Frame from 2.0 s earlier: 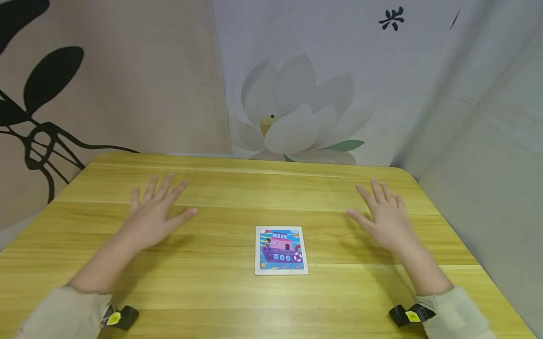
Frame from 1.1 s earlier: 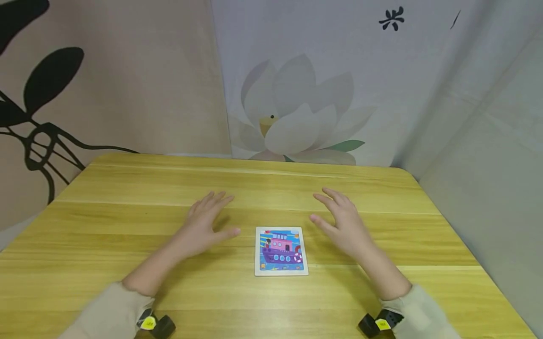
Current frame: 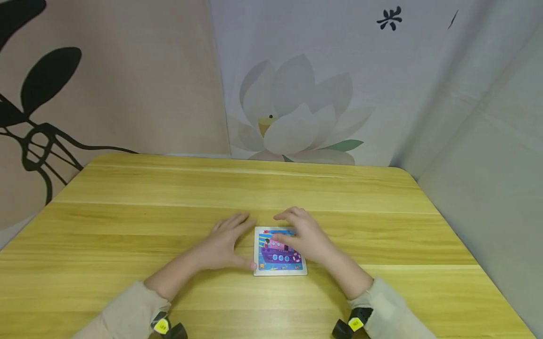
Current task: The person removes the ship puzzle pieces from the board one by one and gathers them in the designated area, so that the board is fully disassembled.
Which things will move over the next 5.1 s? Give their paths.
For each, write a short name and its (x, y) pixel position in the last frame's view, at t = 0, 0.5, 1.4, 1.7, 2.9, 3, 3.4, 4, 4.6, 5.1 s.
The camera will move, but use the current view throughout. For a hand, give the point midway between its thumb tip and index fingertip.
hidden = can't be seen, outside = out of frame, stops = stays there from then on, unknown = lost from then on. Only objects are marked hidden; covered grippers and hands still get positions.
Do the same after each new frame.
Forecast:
striped corner puzzle piece with ship funnel: (265, 237) (265, 237) (265, 235) (265, 236) (265, 237) (265, 237) (266, 234) (283, 226) (309, 225) (316, 227)
right hand: (268, 228) (260, 233) (258, 237) (258, 237) (260, 233) (261, 232) (264, 229) (280, 222) (305, 222) (311, 224)

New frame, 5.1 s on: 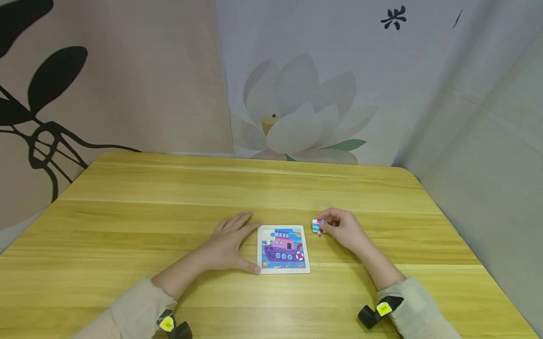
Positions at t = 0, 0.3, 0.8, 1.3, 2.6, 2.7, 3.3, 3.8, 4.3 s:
right hand: (313, 223) (313, 224) (312, 225) (306, 220) (270, 235) stops

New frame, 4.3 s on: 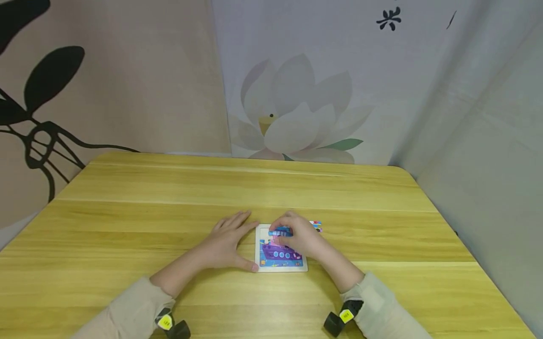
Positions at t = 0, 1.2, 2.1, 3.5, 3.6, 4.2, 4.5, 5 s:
blue and pink puzzle piece with cabin windows: (279, 233) (280, 232) (295, 224) (333, 225) stops
right hand: (267, 235) (271, 232) (290, 221) (328, 223) (328, 223) (326, 224) (327, 223) (327, 218)

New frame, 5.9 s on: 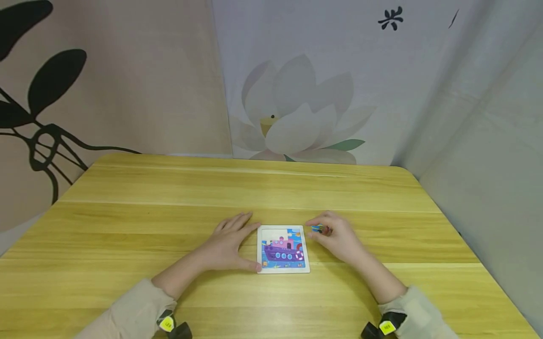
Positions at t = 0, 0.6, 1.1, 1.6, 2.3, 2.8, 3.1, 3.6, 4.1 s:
blue sky corner puzzle piece: (294, 234) (294, 234) (295, 234) (295, 234) (294, 233) (295, 230) (302, 228) (322, 221) (342, 220)
right hand: (301, 230) (286, 237) (286, 240) (286, 240) (285, 235) (289, 231) (295, 227) (316, 221) (333, 219)

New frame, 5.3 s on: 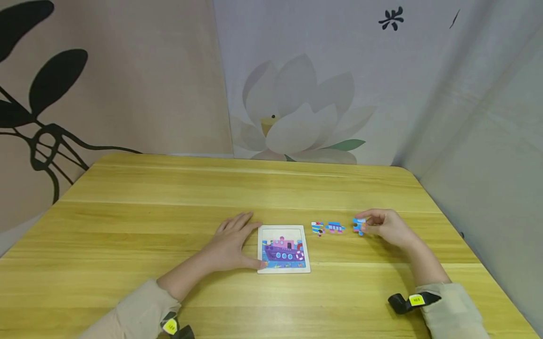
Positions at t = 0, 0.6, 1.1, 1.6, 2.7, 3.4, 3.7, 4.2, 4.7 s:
right hand: (353, 222) (352, 224) (350, 225) (349, 226) (323, 221) (291, 237) (281, 242) (272, 246) (270, 249)

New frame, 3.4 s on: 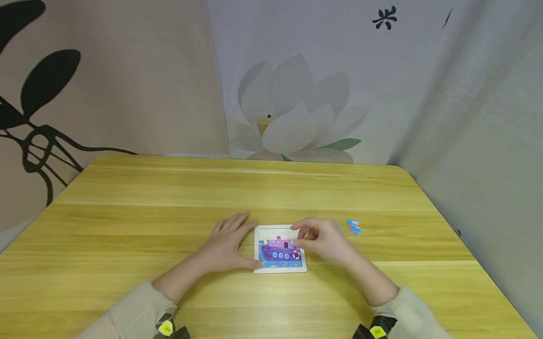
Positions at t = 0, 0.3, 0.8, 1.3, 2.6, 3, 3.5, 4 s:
purple ship bow puzzle piece: (266, 249) (266, 249) (266, 249) (266, 249) (266, 248) (266, 247) (269, 245) (287, 240)
right hand: (287, 237) (277, 242) (268, 246) (266, 249) (266, 245) (265, 243) (268, 241) (287, 236)

